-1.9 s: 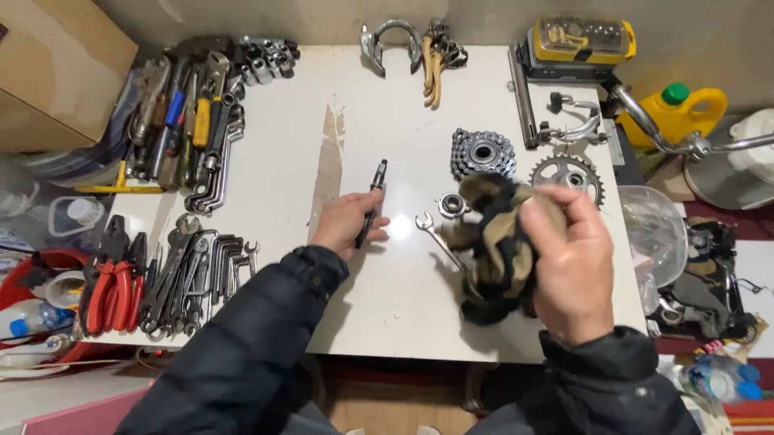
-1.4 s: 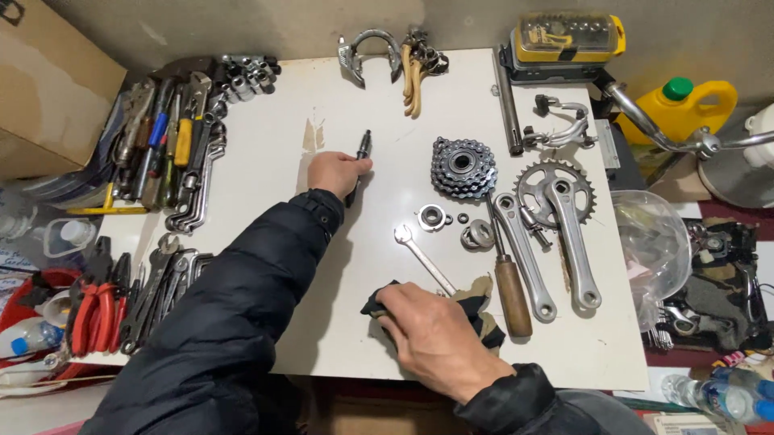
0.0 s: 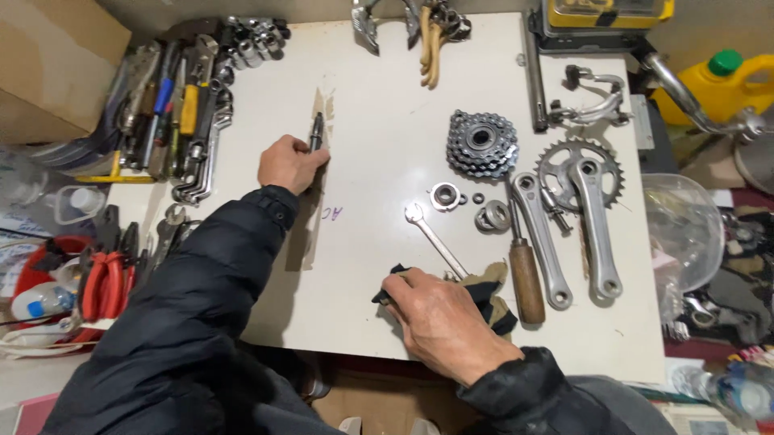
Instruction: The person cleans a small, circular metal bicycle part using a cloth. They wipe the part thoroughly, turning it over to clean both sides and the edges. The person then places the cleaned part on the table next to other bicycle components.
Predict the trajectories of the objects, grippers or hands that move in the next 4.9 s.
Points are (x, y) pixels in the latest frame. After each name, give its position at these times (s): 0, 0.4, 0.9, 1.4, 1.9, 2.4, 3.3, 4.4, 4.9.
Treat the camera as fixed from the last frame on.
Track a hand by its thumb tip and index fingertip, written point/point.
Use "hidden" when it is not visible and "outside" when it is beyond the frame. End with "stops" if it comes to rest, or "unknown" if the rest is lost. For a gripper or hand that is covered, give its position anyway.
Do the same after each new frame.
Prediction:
camouflage cloth: (474, 300) (473, 301) (473, 299) (479, 298) (487, 303) (405, 273) (425, 229) (399, 249) (388, 266)
round silver bearing cup: (495, 215) (495, 215) (495, 215) (503, 217) (504, 217) (454, 201) (330, 264) (310, 262) (308, 246)
left hand: (325, 151)/(305, 153) (326, 151)/(307, 153) (429, 181)/(424, 182) (508, 208)/(474, 217) (499, 214)/(486, 203) (457, 197)/(444, 192) (375, 252)/(382, 237) (377, 252)/(377, 241) (362, 237)/(368, 227)
right hand: (388, 309)/(392, 297) (414, 316)/(398, 305) (427, 337)/(399, 307) (428, 335)/(426, 336) (434, 332)/(449, 316) (436, 286)/(429, 276) (431, 219)/(440, 191) (391, 233)/(400, 220) (386, 259)/(402, 258)

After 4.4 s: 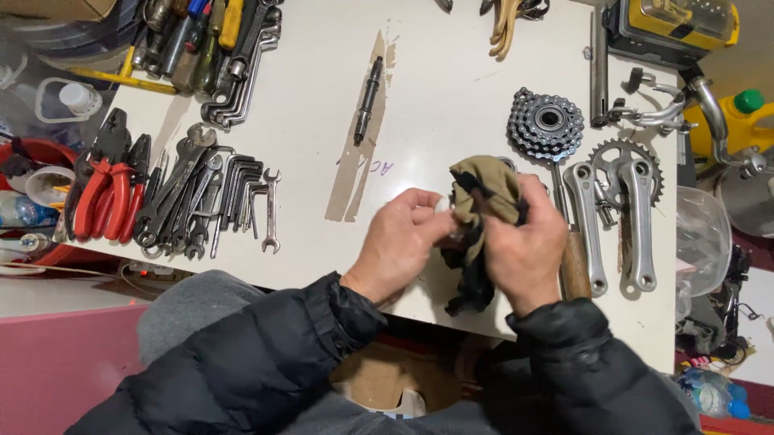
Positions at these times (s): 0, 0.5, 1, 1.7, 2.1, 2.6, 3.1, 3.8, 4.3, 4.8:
camouflage cloth: (481, 217) (462, 233) (460, 246) (458, 236) (457, 237) (457, 247) (476, 215) (475, 221) (477, 223) (487, 219)
round silver bearing cup: (445, 208) (436, 192) (435, 177) (437, 190) (440, 186) (435, 177) (444, 188) (447, 184) (446, 191) (451, 195)
left hand: (460, 216)/(450, 206) (440, 199)/(438, 191) (434, 173)/(427, 168) (437, 192)/(435, 187) (436, 188)/(433, 183) (434, 173)/(427, 167) (448, 193)/(440, 185) (450, 189)/(443, 184) (446, 197)/(443, 191) (458, 203)/(451, 195)
right hand: (474, 200)/(490, 188) (460, 226)/(479, 227) (457, 247)/(477, 246) (461, 229)/(464, 226) (459, 232)/(465, 232) (457, 235)/(449, 232) (471, 198)/(477, 181) (463, 215)/(480, 203) (473, 206)/(479, 198) (479, 201)/(490, 183)

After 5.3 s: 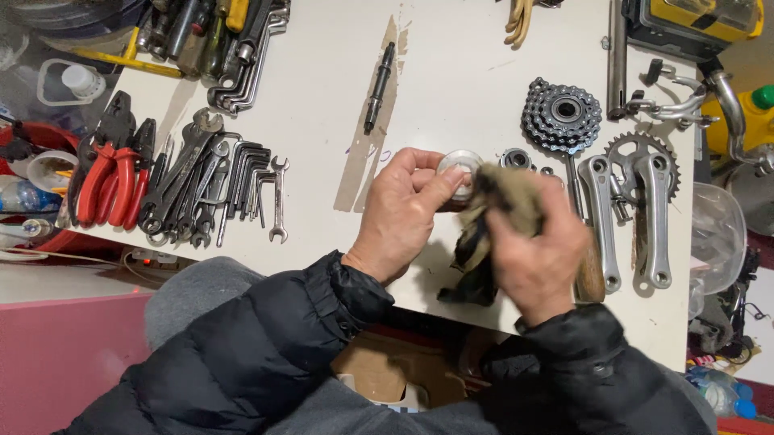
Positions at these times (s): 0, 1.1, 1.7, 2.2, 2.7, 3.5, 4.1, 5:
camouflage cloth: (496, 215) (480, 218) (479, 220) (478, 225) (481, 228) (482, 222) (482, 222) (454, 241)
round silver bearing cup: (460, 173) (453, 179) (449, 194) (455, 184) (459, 184) (460, 184) (459, 185) (462, 177)
left hand: (457, 170)/(450, 163) (457, 178)/(449, 175) (452, 183)/(447, 180) (460, 186)/(463, 175) (465, 188)/(467, 176) (464, 185)/(467, 174) (463, 187)/(469, 175) (457, 165)/(462, 154)
right hand: (487, 203)/(505, 175) (474, 202)/(490, 178) (475, 202)/(492, 170) (478, 209)/(488, 184) (480, 215)/(491, 190) (478, 208)/(489, 188) (475, 201)/(487, 186) (448, 232)/(448, 220)

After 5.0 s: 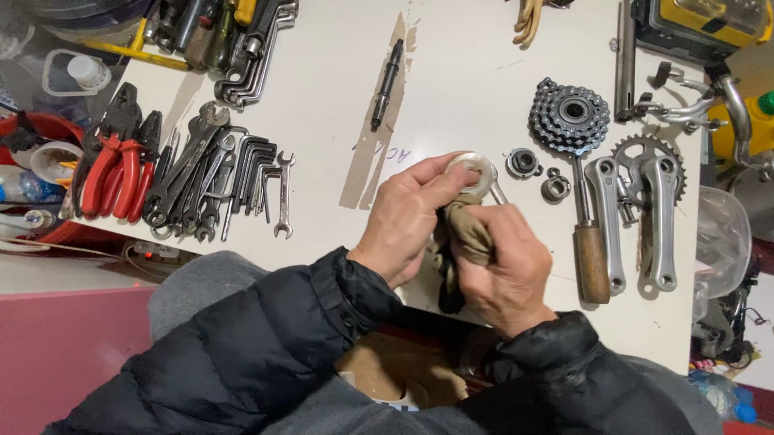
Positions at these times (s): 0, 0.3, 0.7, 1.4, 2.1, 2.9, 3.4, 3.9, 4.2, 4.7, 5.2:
camouflage cloth: (462, 239) (488, 228) (496, 209) (511, 202) (497, 211) (508, 210) (493, 225) (488, 230) (502, 224) (501, 225) (515, 227)
round silver bearing cup: (470, 175) (461, 166) (467, 181) (477, 179) (477, 187) (478, 195) (481, 200) (484, 204) (486, 207) (485, 203) (485, 195)
left hand: (466, 164)/(471, 153) (456, 156)/(461, 144) (475, 187)/(476, 178) (479, 190)/(478, 172) (485, 224)/(493, 195) (479, 212)/(484, 190) (489, 220)/(497, 202) (485, 227)/(493, 206) (484, 223)/(491, 200) (481, 221)/(488, 198) (481, 201)/(488, 183)
right hand: (456, 230)/(456, 219) (487, 207)/(499, 188) (506, 197)/(512, 175) (536, 182)/(538, 157) (497, 190)/(506, 168) (514, 178)/(518, 157) (488, 195)/(493, 176) (478, 197)/(488, 174) (499, 185)/(506, 164) (499, 182)/(508, 168) (535, 183)/(537, 164)

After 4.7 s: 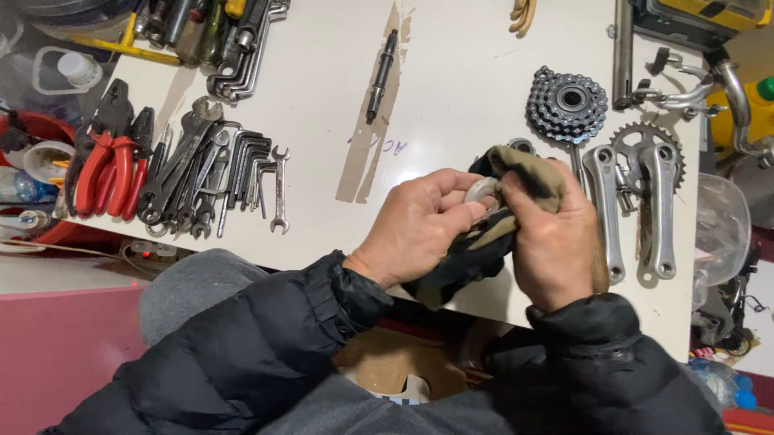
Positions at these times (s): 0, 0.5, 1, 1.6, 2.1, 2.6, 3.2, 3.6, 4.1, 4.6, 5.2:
camouflage cloth: (498, 215) (512, 217) (504, 217) (487, 217) (491, 208) (492, 210) (488, 205) (486, 204) (484, 213) (485, 215) (489, 209)
left hand: (478, 211)/(486, 189) (478, 191)/(485, 173) (471, 190)/(481, 174) (475, 199)/(488, 179) (461, 208)/(477, 196) (466, 211)/(473, 203) (461, 209)/(464, 211) (454, 212)/(468, 163) (458, 213)/(469, 159) (463, 211)/(473, 158) (471, 209)/(463, 228)
right hand: (496, 171)/(505, 157) (532, 172)/(534, 152) (513, 167)/(519, 146) (488, 188)/(494, 164) (475, 190)/(485, 165) (487, 184)/(492, 165) (475, 192)/(483, 167) (473, 197)/(481, 174) (466, 192)/(477, 167) (511, 174)/(505, 166) (473, 200)/(487, 170)

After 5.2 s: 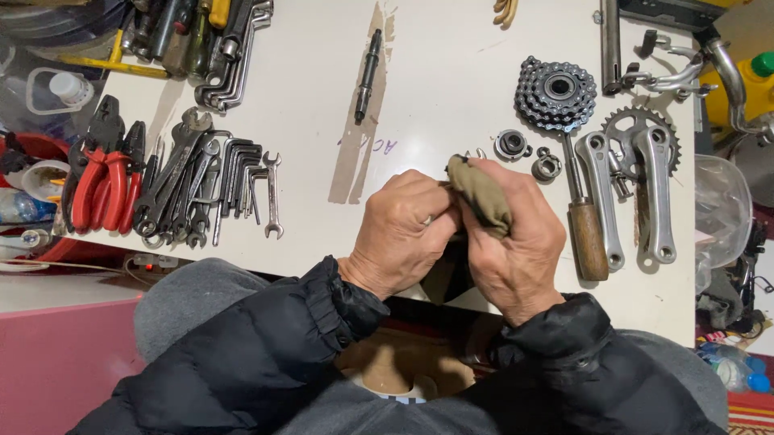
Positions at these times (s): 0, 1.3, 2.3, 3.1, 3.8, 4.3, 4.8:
camouflage cloth: (474, 203) (480, 224) (490, 223) (455, 217) (461, 234) (449, 251) (444, 236)
round silver bearing cup: hidden (464, 198) (453, 181) (455, 179) (456, 177) (458, 173) hidden
left hand: (458, 204)/(452, 224) (471, 203)/(476, 198) (442, 176)/(458, 166) (433, 172)/(454, 165) (455, 184)/(478, 176) (440, 170)/(466, 160) (430, 171)/(453, 165)
right hand: (459, 196)/(469, 165) (480, 171)/(484, 156) (497, 180)/(521, 139) (451, 197)/(451, 171) (480, 175)/(488, 150) (448, 201)/(448, 197) (447, 196)/(451, 174)

